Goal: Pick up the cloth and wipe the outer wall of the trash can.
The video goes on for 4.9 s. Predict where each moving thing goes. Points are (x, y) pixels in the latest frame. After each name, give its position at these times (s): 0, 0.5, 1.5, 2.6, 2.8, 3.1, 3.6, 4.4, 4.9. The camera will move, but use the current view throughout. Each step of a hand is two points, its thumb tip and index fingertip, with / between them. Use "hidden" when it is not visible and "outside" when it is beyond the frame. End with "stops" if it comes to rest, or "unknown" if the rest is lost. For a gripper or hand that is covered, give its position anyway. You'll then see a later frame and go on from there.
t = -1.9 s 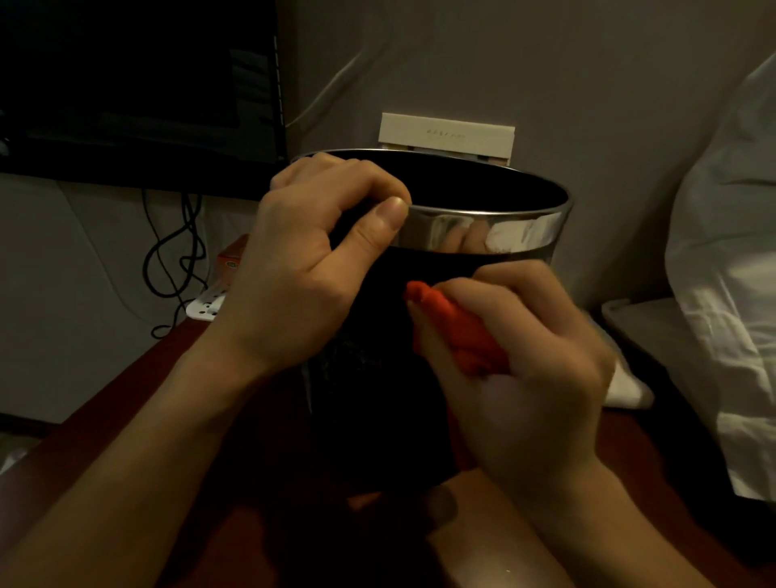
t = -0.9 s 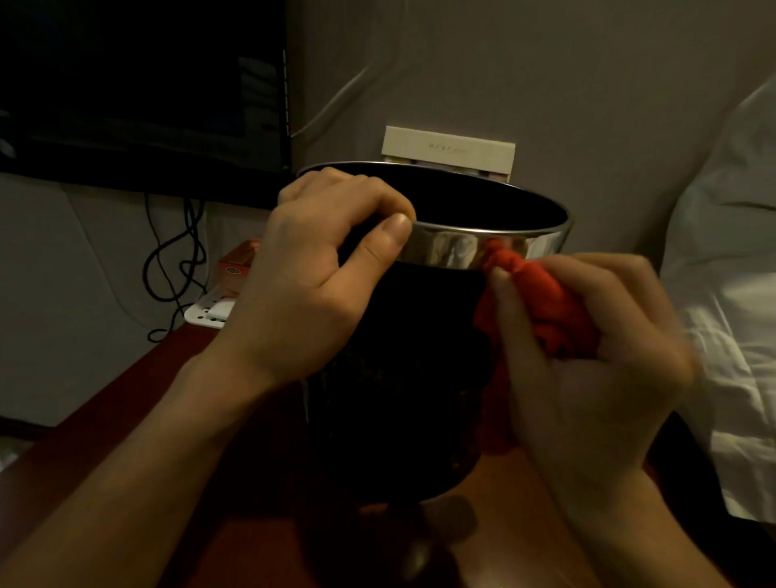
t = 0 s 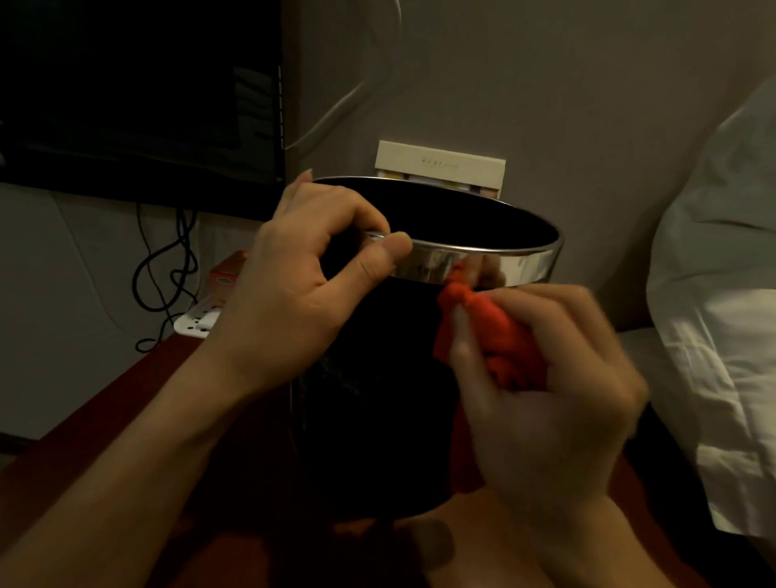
red cloth: (493, 343) (524, 329) (528, 328) (478, 347) (599, 311) (584, 309) (516, 331) (490, 341) (444, 365)
left hand: (400, 234)/(388, 246) (401, 235)/(386, 248) (400, 233)/(387, 250) (423, 247)/(427, 243) (428, 257)/(444, 241) (378, 225)/(393, 239) (411, 239)/(409, 241) stops
right hand: (478, 303)/(490, 302) (494, 292)/(507, 291) (496, 288)/(506, 295) (471, 297)/(481, 299) (575, 240)/(595, 251) (555, 250)/(573, 260) (475, 302)/(489, 301) (451, 310)/(462, 308) (416, 329)/(429, 324)

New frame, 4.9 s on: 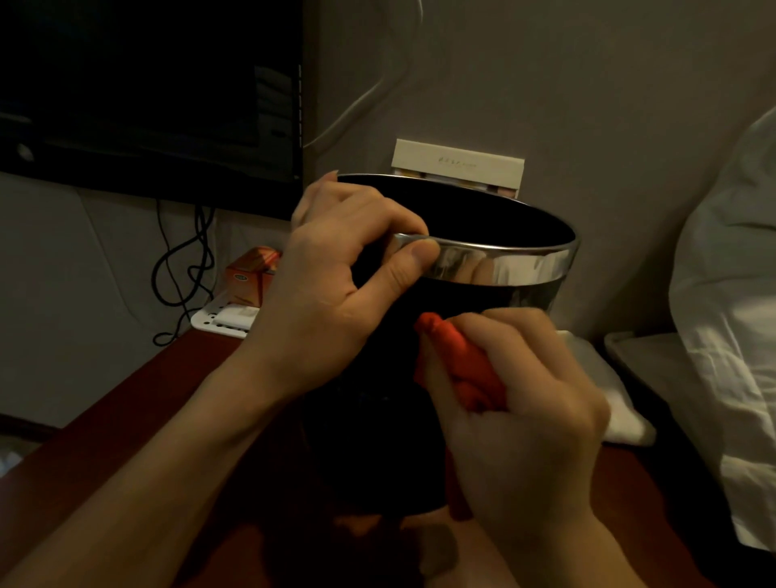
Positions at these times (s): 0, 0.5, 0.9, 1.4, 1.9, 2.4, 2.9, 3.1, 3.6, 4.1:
red cloth: (463, 367) (463, 363) (461, 369) (512, 345) (509, 344) (493, 350) (483, 355) (529, 335) (507, 350) (472, 361)
left hand: (429, 238)/(426, 240) (428, 236)/(427, 238) (428, 237)/(426, 239) (430, 238)/(427, 240) (426, 237)/(421, 241) (424, 235)/(420, 241) (424, 235)/(421, 240) (423, 238)/(420, 240) (459, 255)/(468, 244) (424, 230)/(434, 241)
right hand: (435, 330)/(448, 325) (443, 324)/(454, 321) (440, 328)/(453, 321) (473, 309)/(486, 303) (470, 310)/(483, 302) (454, 319)/(470, 319) (457, 319)/(469, 314) (482, 307)/(496, 305) (467, 319)/(480, 311) (451, 319)/(464, 315)

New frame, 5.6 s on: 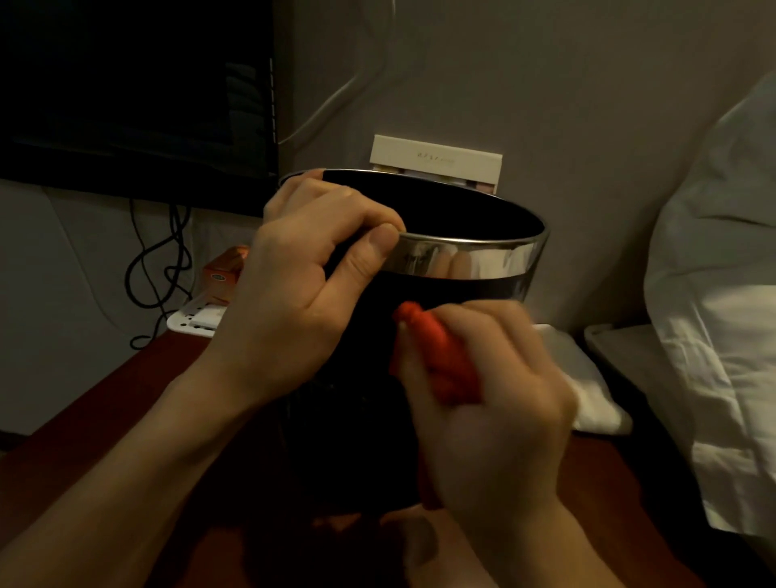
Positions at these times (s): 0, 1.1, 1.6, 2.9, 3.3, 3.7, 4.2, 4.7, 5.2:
black trash can with silver rim: (394, 339) (392, 338) (393, 338) (375, 348) (311, 364) (251, 356) (237, 337) (246, 343) (251, 345)
red cloth: (438, 358) (499, 330) (463, 350) (468, 358) (433, 360) (380, 309) (317, 363) (404, 312) (380, 334)
left hand: (387, 220)/(401, 232) (372, 211)/(386, 233) (367, 212)/(382, 234) (367, 217)/(375, 237) (266, 214)/(276, 240) (259, 218)/(276, 229) (266, 220)/(283, 230) (259, 212)/(279, 227) (288, 233)/(303, 229)
right hand: (412, 319)/(430, 318) (457, 301)/(472, 298) (431, 321)/(445, 315) (437, 312)/(456, 314) (386, 314)/(406, 311) (326, 281)/(352, 258) (289, 327)/(311, 319) (354, 286)/(379, 279) (333, 290)/(357, 295)

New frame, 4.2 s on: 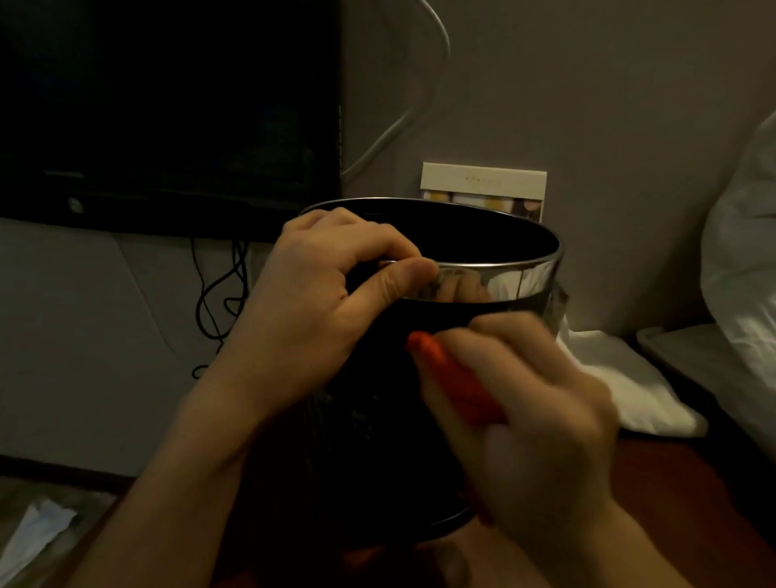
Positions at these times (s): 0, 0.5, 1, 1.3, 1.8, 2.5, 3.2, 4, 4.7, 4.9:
black trash can with silver rim: (410, 364) (417, 369) (421, 370) (423, 370) stops
red cloth: (460, 383) (542, 333) (533, 354) (524, 354) (469, 394) (511, 365) (502, 377) (499, 375) (538, 351) (481, 384)
left hand: (432, 261)/(439, 268) (429, 256)/(432, 265) (452, 271)/(457, 266) (447, 270)/(450, 270) (446, 265)/(450, 270) (446, 263)/(449, 270) (476, 273)/(491, 270) (441, 266)/(459, 266) stops
right hand: (431, 351)/(444, 343) (494, 311)/(509, 304) (486, 317)/(502, 320) (473, 328)/(486, 327) (438, 361)/(452, 355) (458, 345)/(472, 339) (463, 340)/(474, 336) (464, 340)/(478, 333) (493, 323)/(507, 317) (464, 341)/(476, 333)

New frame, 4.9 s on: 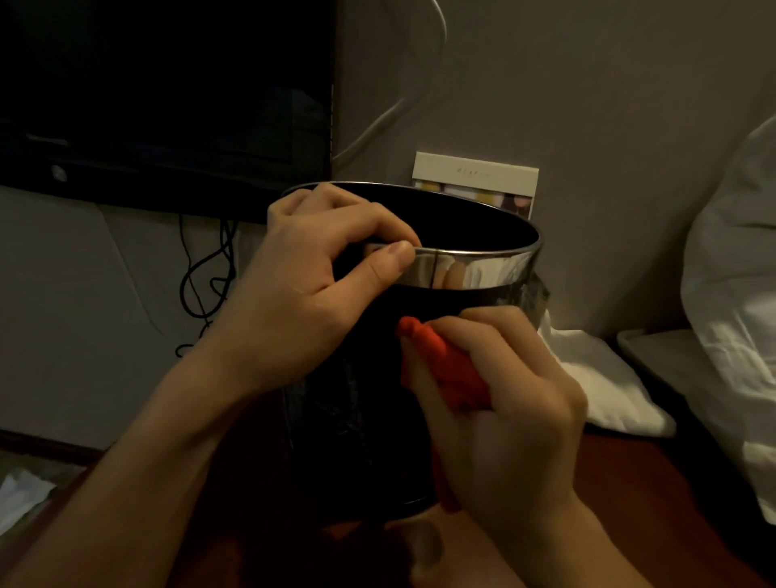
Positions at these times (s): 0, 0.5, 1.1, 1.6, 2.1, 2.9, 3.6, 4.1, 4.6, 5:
red cloth: (446, 370) (484, 363) (461, 365) (506, 339) (473, 372) (510, 342) (512, 338) (463, 368) (460, 371) (426, 394)
left hand: (414, 247)/(428, 251) (435, 243)/(450, 255) (430, 250)/(441, 250) (424, 245)/(437, 255) (463, 269)/(463, 258) (424, 254)/(438, 254) (447, 269)/(464, 253) (433, 270)/(441, 252) (427, 261)/(437, 251) (427, 259)/(439, 250)
right hand: (433, 326)/(446, 319) (455, 322)/(466, 323) (432, 329)/(445, 324) (486, 299)/(495, 302) (427, 343)/(444, 327) (475, 308)/(488, 307) (485, 301)/(495, 299) (437, 335)/(446, 318) (438, 331)/(448, 321) (402, 360)/(411, 346)

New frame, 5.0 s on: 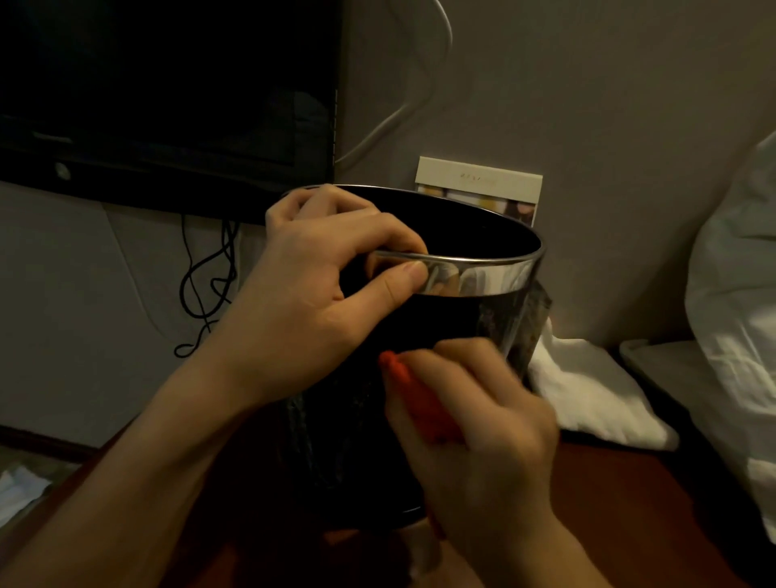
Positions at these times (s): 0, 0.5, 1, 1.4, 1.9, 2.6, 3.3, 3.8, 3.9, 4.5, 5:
red cloth: (422, 402) (565, 325) (511, 349) (510, 350) (450, 389) (472, 363) (453, 376) (496, 362) (543, 335) (506, 357) (484, 365)
left hand: (424, 264)/(437, 256) (439, 267)/(451, 256) (427, 268)/(442, 253) (425, 266)/(439, 252) (427, 266)/(438, 253) (437, 270)/(441, 256) (422, 267)/(428, 252) (453, 278)/(442, 264) (426, 267)/(422, 257) (418, 262)/(417, 253) (433, 265)/(428, 258)
right hand: (398, 367)/(407, 353) (535, 281)/(556, 279) (459, 321)/(471, 316) (460, 324)/(475, 321) (419, 354)/(436, 345) (440, 330)/(456, 319) (423, 341)/(438, 336) (460, 323)/(474, 313) (500, 296)/(520, 290) (471, 318)/(486, 316) (443, 338)/(455, 331)

